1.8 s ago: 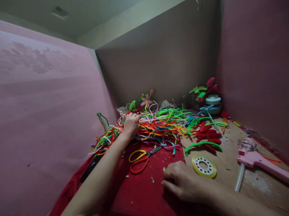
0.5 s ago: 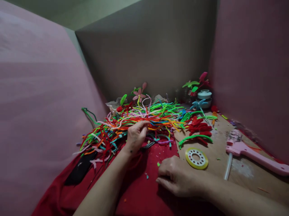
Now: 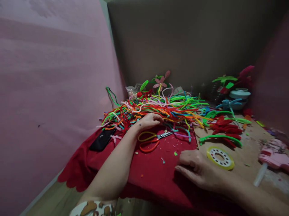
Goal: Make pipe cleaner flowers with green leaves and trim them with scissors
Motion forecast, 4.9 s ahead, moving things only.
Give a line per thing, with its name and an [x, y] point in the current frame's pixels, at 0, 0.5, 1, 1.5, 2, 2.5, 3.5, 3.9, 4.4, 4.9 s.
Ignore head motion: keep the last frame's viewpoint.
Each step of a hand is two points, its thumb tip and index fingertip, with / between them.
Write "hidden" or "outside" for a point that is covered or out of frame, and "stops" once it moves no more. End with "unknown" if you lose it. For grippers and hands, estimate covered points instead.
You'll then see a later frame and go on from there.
thin wire flower stem with green and pink bud: hidden hidden hidden hidden [165, 119] [171, 121] [187, 125] [191, 126] [196, 123] [193, 123]
left hand: [160, 124]/[165, 122] [161, 122]/[168, 112] [159, 114]/[164, 104] [160, 115]/[163, 108] [160, 121]/[162, 119] [158, 120]/[162, 121] [183, 128]/[185, 129] [186, 131]/[187, 133] [195, 133]/[192, 139] [158, 139]/[155, 138]
right hand: [178, 167]/[185, 174] [177, 167]/[184, 176] [172, 130]/[168, 131] [164, 121]/[164, 121] [169, 120]/[168, 122] [171, 125]/[162, 122] [188, 126]/[187, 126] [193, 125]/[191, 127] [193, 129]/[192, 128] [195, 127]/[194, 128]

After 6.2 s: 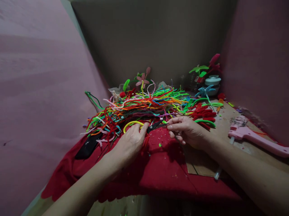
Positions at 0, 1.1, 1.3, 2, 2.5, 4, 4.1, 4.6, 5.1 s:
scissors with red and yellow handles: [148, 129] [149, 133] [149, 132] [149, 130] [149, 131] [144, 119] [143, 119] [144, 119] [147, 117]
thin wire flower stem with green and pink bud: [165, 122] [165, 127] [165, 127] [164, 124] [164, 124] [160, 129] [161, 129] [161, 129] [163, 130]
left hand: [139, 136]/[148, 125] [140, 138]/[149, 128] [140, 138]/[148, 128] [139, 137]/[147, 127] [140, 138]/[148, 127] [159, 128]/[153, 116] [158, 128]/[153, 116] [159, 128]/[156, 116] [162, 129]/[159, 116]
right hand: [167, 128]/[169, 128] [168, 132]/[169, 130] [168, 132]/[171, 130] [171, 128]/[172, 127] [169, 129]/[172, 129] [163, 133]/[163, 135] [164, 133]/[164, 136] [164, 134]/[166, 134] [166, 136]/[168, 137]

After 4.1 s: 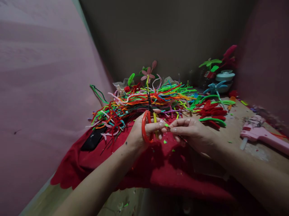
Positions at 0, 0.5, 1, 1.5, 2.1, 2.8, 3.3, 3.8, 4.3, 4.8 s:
scissors with red and yellow handles: [150, 114] [150, 114] [153, 112] [149, 113] [150, 126] stops
thin wire flower stem with green and pink bud: [167, 125] [167, 125] [170, 127] [170, 120] [168, 121] [169, 124] [170, 125] [170, 126] [170, 122] [169, 123]
left hand: [165, 125]/[160, 112] [166, 124]/[162, 112] [169, 125]/[166, 111] [156, 123]/[155, 109] [142, 130]/[148, 119] [141, 131]/[148, 122] [141, 132]/[149, 123] stops
right hand: [170, 130]/[170, 132] [171, 131]/[172, 131] [173, 133]/[175, 134] [173, 126]/[175, 127] [175, 128]/[175, 125] [177, 131]/[175, 127] [179, 132]/[177, 129] [180, 132]/[178, 129] [177, 129]/[175, 125] [176, 129]/[175, 125]

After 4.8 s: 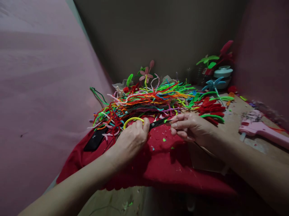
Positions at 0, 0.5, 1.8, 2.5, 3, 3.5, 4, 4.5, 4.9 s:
scissors with red and yellow handles: [149, 126] [150, 126] [150, 115] [151, 127] [151, 126] [151, 126] [148, 126] [150, 112] [146, 112]
thin wire flower stem with green and pink bud: [166, 121] [169, 115] [168, 118] [169, 117] [168, 118] [168, 120] [169, 117] [166, 122] [162, 118]
left hand: [141, 131]/[146, 122] [146, 134]/[152, 122] [161, 122]/[157, 111] [144, 133]/[150, 120] [142, 131]/[148, 119] [141, 130]/[149, 118] [143, 134]/[149, 120] [166, 119]/[158, 109] [157, 116]/[154, 109]
right hand: [173, 127]/[172, 123] [174, 120]/[173, 118] [170, 121]/[173, 126] [172, 121]/[172, 122] [172, 123]/[175, 125] [173, 125]/[175, 124] [173, 122]/[173, 121] [169, 126]/[170, 128] [169, 126]/[169, 127]

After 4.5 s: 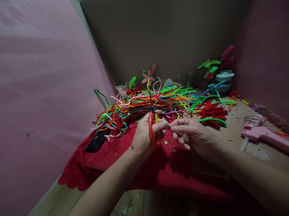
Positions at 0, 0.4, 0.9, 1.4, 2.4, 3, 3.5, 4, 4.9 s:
scissors with red and yellow handles: [153, 115] [148, 114] [146, 129] [147, 130] [153, 122] [163, 121] [159, 124] [148, 123] [156, 147]
thin wire flower stem with green and pink bud: [168, 125] [164, 121] [164, 117] [166, 117] [173, 118] [171, 128] [170, 131] [171, 126] [171, 124]
left hand: [168, 122]/[161, 112] [160, 118]/[156, 111] [140, 136]/[144, 122] [137, 137]/[145, 124] [167, 131]/[158, 120] [178, 134]/[164, 118] [175, 136]/[164, 121] [155, 135]/[151, 121] [148, 158]/[153, 148]
right hand: [171, 129]/[172, 131] [171, 129]/[171, 129] [172, 126]/[172, 125] [172, 125]/[173, 125] [173, 124]/[174, 124] [172, 128]/[172, 127] [171, 131]/[172, 131] [172, 126]/[174, 126] [173, 123]/[175, 123]

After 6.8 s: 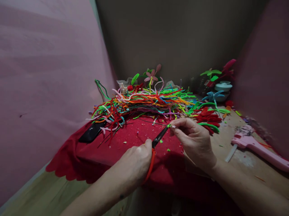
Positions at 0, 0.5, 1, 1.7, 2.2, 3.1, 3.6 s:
scissors with red and yellow handles: [153, 145] [132, 120] [123, 116] [133, 129] [144, 137] [150, 132] [147, 131]
thin wire flower stem with green and pink bud: [169, 126] [169, 125] [176, 118] [182, 112] [181, 111] [170, 123] [168, 125]
left hand: [142, 158]/[151, 154] [136, 127]/[133, 119] [132, 123]/[134, 117] [147, 134]/[141, 127] [158, 142]/[151, 136] [140, 137]/[148, 124] [136, 136]/[145, 125]
right hand: [174, 129]/[173, 126] [171, 126]/[173, 126] [179, 119]/[182, 117] [182, 115]/[182, 113] [181, 113]/[177, 113] [171, 129]/[173, 129] [172, 130]/[171, 128]

